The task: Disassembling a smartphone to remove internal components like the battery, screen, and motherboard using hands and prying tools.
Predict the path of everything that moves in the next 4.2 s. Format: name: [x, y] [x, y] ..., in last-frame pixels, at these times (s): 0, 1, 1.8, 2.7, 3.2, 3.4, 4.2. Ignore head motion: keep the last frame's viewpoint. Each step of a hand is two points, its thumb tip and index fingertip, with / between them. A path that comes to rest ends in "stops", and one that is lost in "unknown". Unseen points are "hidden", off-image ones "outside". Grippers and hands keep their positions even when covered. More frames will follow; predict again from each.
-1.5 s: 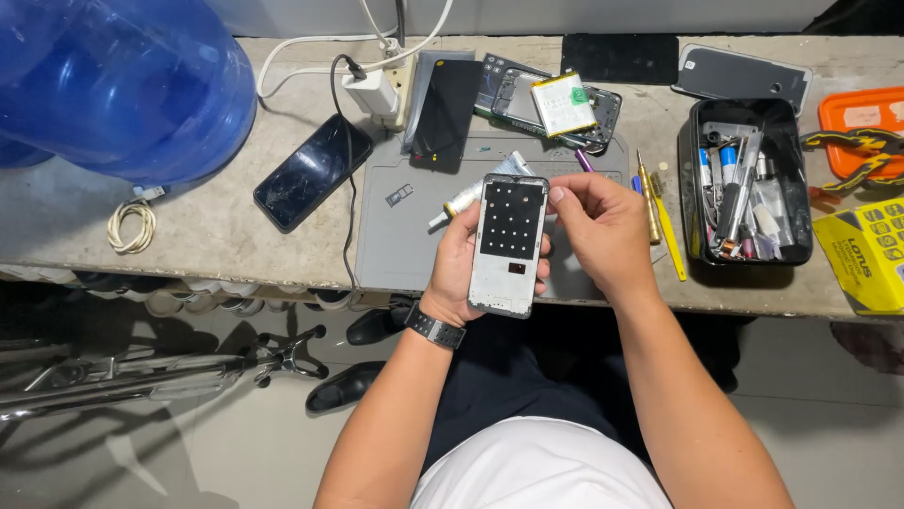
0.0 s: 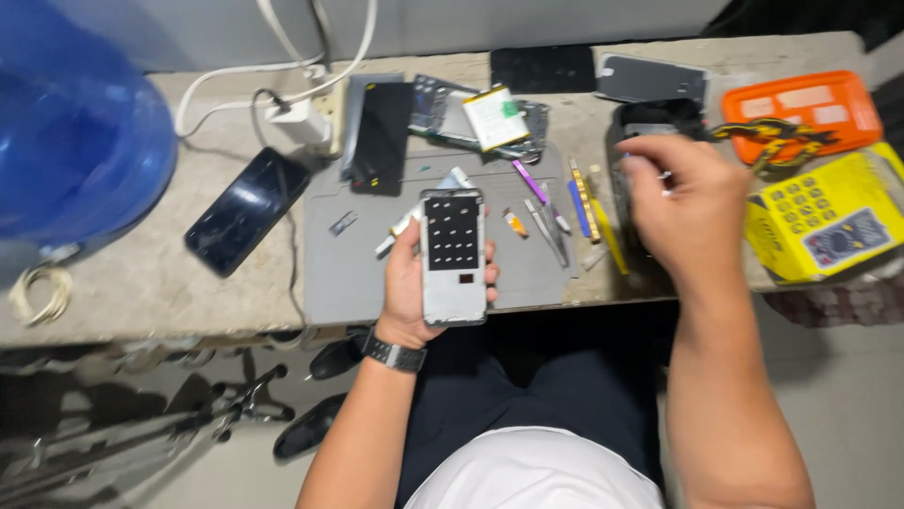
phone chassis with dotted black pad: [453, 256] [453, 257] [465, 268] [486, 283] [496, 294] stops
yellow toothbrush: [606, 230] [592, 177] [505, 253] [559, 309] [575, 305] stops
left hand: [417, 218]/[486, 211] [416, 217]/[489, 213] [426, 237]/[487, 221] [448, 265]/[510, 240] [457, 280]/[514, 248] [453, 279]/[508, 251] [447, 274]/[498, 252]
right hand: [633, 161]/[619, 148] [597, 174]/[611, 171] [498, 246]/[491, 241] [539, 293]/[527, 288] [557, 283]/[546, 278] [557, 285]/[546, 282] [556, 286]/[545, 286]

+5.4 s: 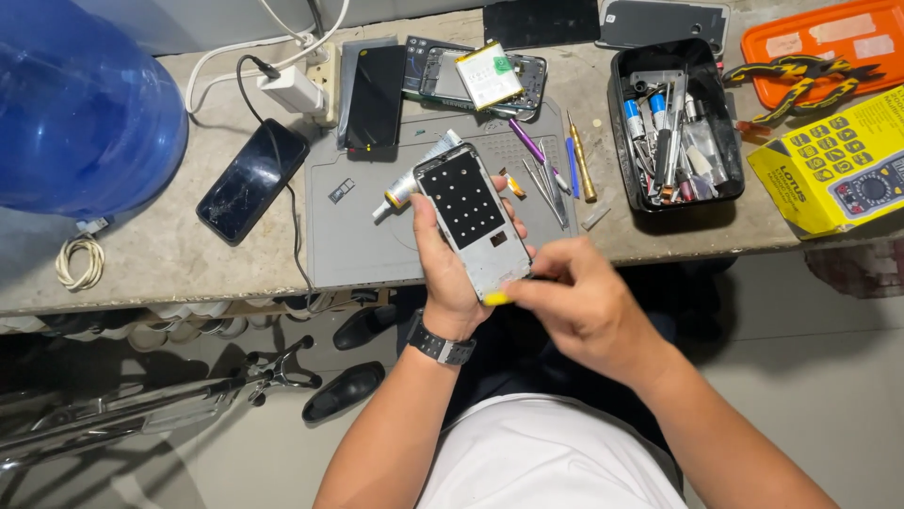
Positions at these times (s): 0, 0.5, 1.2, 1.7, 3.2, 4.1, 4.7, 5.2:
phone chassis with dotted black pad: [473, 222] [478, 221] [481, 221] [472, 223] [497, 255] [499, 271] [503, 269] [525, 275]
yellow toothbrush: [551, 293] [565, 282] [555, 293] [591, 269] [573, 265] [597, 219] [600, 218] [585, 211]
left hand: [417, 196]/[504, 179] [425, 187]/[515, 181] [429, 186]/[519, 183] [421, 187]/[509, 185] [467, 203]/[542, 232] [474, 212]/[540, 255] [479, 208]/[544, 254] [500, 217]/[562, 265]
right hand: [527, 289]/[509, 290] [546, 281]/[524, 281] [533, 290]/[513, 294] [566, 262]/[556, 263] [554, 259]/[545, 264] [575, 216]/[569, 215] [573, 207]/[569, 208] [564, 199]/[558, 195]

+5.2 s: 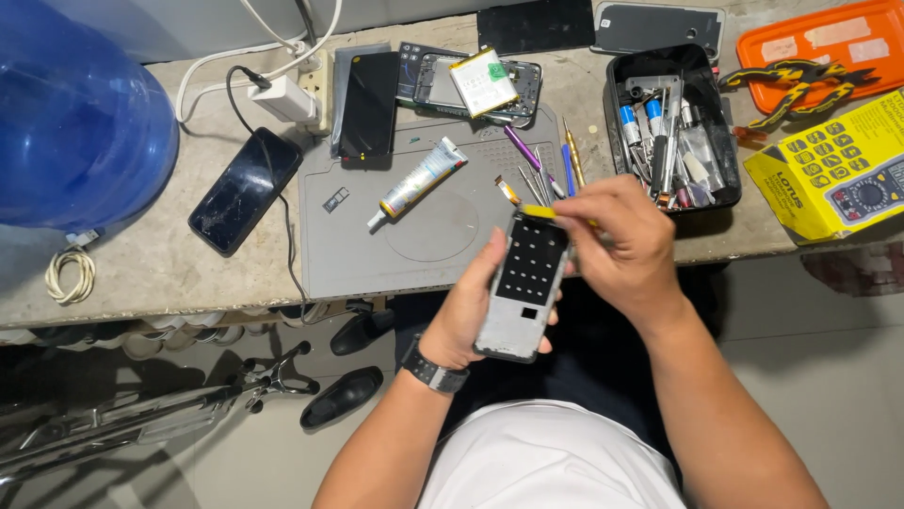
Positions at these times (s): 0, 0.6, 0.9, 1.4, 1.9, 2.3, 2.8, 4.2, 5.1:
phone chassis with dotted black pad: [523, 286] [520, 305] [518, 320] [509, 284] [513, 265] [485, 242] [472, 238] [374, 211] [370, 227]
yellow toothbrush: [582, 222] [576, 238] [583, 240] [595, 227] [530, 244] [509, 275] [504, 267] [472, 286] [470, 270]
left hand: [497, 227]/[559, 275] [500, 240]/[569, 295] [503, 258]/[571, 325] [477, 234]/[548, 263] [473, 224]/[535, 222] [445, 224]/[502, 206] [428, 220]/[488, 194] [315, 192]/[390, 164] [305, 209]/[386, 176]
right hand: [561, 209]/[555, 206] [554, 224]/[546, 227] [559, 232]/[549, 233] [577, 210]/[566, 200] [523, 225]/[512, 213] [504, 254]/[487, 252] [502, 245]/[484, 243] [484, 266]/[470, 270] [497, 245]/[477, 253]

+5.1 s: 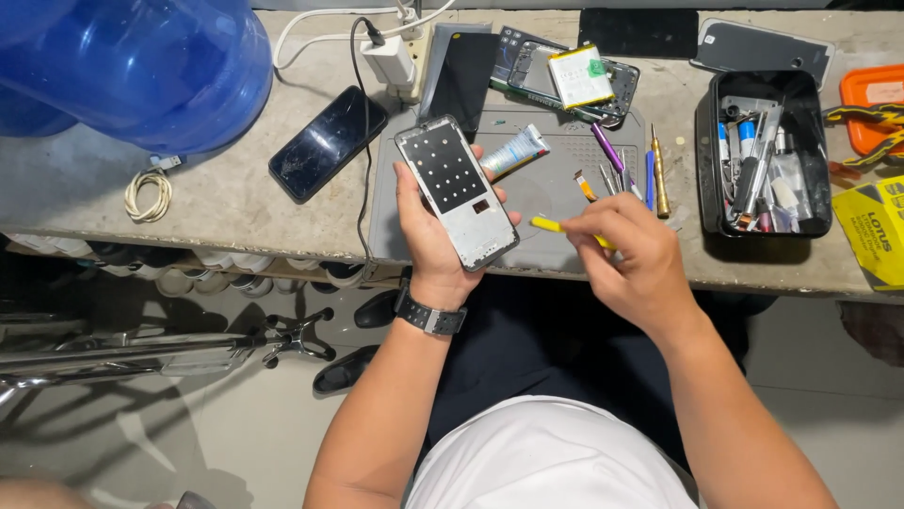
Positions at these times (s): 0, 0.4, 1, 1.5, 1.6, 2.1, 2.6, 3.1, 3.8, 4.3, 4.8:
phone chassis with dotted black pad: [456, 192] [472, 201] [495, 227] [507, 220] [504, 213] [573, 146] [568, 165] [554, 175] [546, 177] stops
yellow toothbrush: [589, 236] [562, 262] [605, 241] [630, 232] stops
left hand: [401, 163]/[481, 147] [424, 168]/[499, 158] [456, 170]/[521, 179] [458, 167]/[505, 176] [479, 167]/[500, 172] [588, 229]/[559, 152] [550, 242]/[544, 181] [520, 225]/[506, 173] [502, 216]/[508, 182] stops
right hand: [581, 230]/[563, 234] [554, 254]/[535, 255] [591, 232]/[583, 217] [566, 242]/[559, 198] [532, 249]/[547, 191] [551, 200]/[555, 167] [553, 198]/[555, 179] [557, 202]/[555, 195] [569, 208]/[554, 180] stops

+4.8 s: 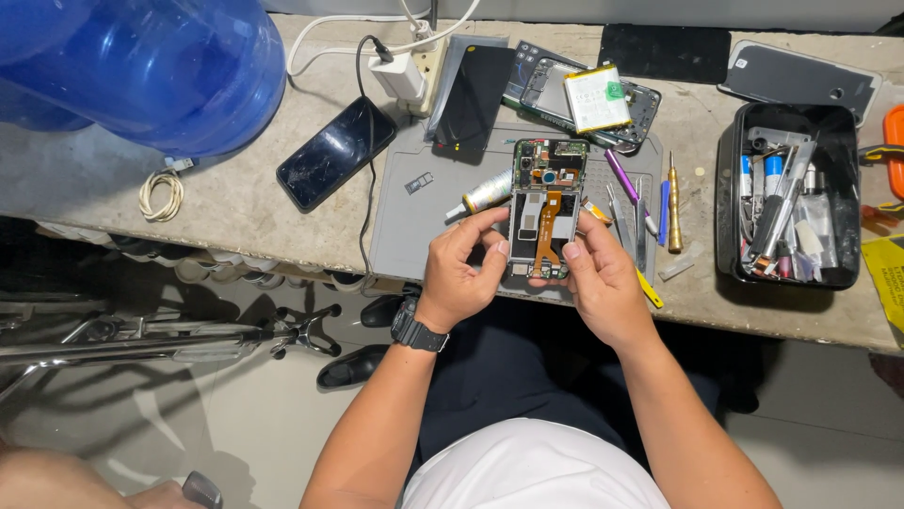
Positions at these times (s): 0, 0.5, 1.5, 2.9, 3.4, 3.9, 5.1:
phone chassis with dotted black pad: [545, 211] [544, 210] [539, 215] [537, 212] [538, 212] [531, 206] [395, 236]
glue tube: [489, 194] [489, 194] [489, 194] [489, 194] [489, 194] [489, 194] [465, 204]
left hand: [501, 243]/[508, 213] [501, 242]/[508, 215] [504, 247]/[507, 222] [498, 238]/[503, 219] [499, 239]/[504, 217] [503, 230]/[491, 197] [352, 225]/[422, 197]
right hand: [569, 243]/[556, 205] [568, 243]/[553, 207] [572, 242]/[554, 208] [564, 245]/[553, 207] [565, 245]/[552, 208] [561, 240]/[553, 202] [509, 202]/[472, 188]

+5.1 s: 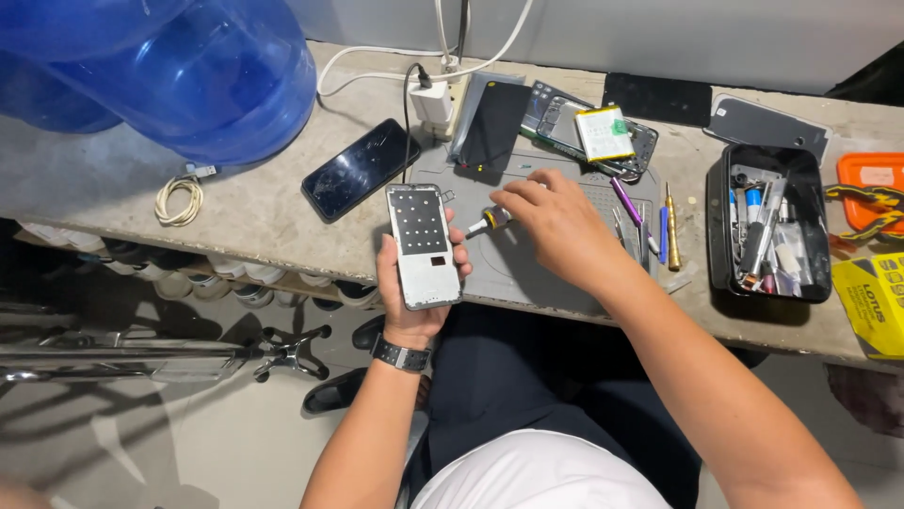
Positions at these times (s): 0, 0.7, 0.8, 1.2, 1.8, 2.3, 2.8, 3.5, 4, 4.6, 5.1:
phone chassis with dotted black pad: [424, 246] [322, 236] [328, 236] [366, 239] [443, 249] [442, 250] [450, 241] [458, 198] [456, 210] [467, 227] [543, 258]
glue tube: [503, 213] [434, 232] [417, 218] [393, 220] stops
black screen panel: [492, 131] [492, 131] [492, 131] [492, 131] [492, 131] [491, 127] [520, 130] [513, 145] [563, 134] [610, 185] [606, 227]
left hand: [385, 233]/[449, 211] [273, 236]/[348, 192] [279, 236]/[353, 192] [320, 233]/[393, 197] [411, 234]/[469, 218] [413, 235]/[467, 214] [428, 226]/[472, 209] [442, 181]/[475, 172] [456, 187]/[471, 181] [452, 212]/[497, 192] [533, 243]/[587, 245]
right hand: [532, 218]/[499, 203] [424, 237]/[438, 205] [403, 227]/[425, 191] [468, 193]/[473, 190] [509, 146]/[517, 132] [508, 146]/[519, 128] [543, 157]/[547, 147] [537, 174]/[538, 161] [593, 166]/[589, 150] [667, 154]/[661, 137] [600, 166]/[599, 153]

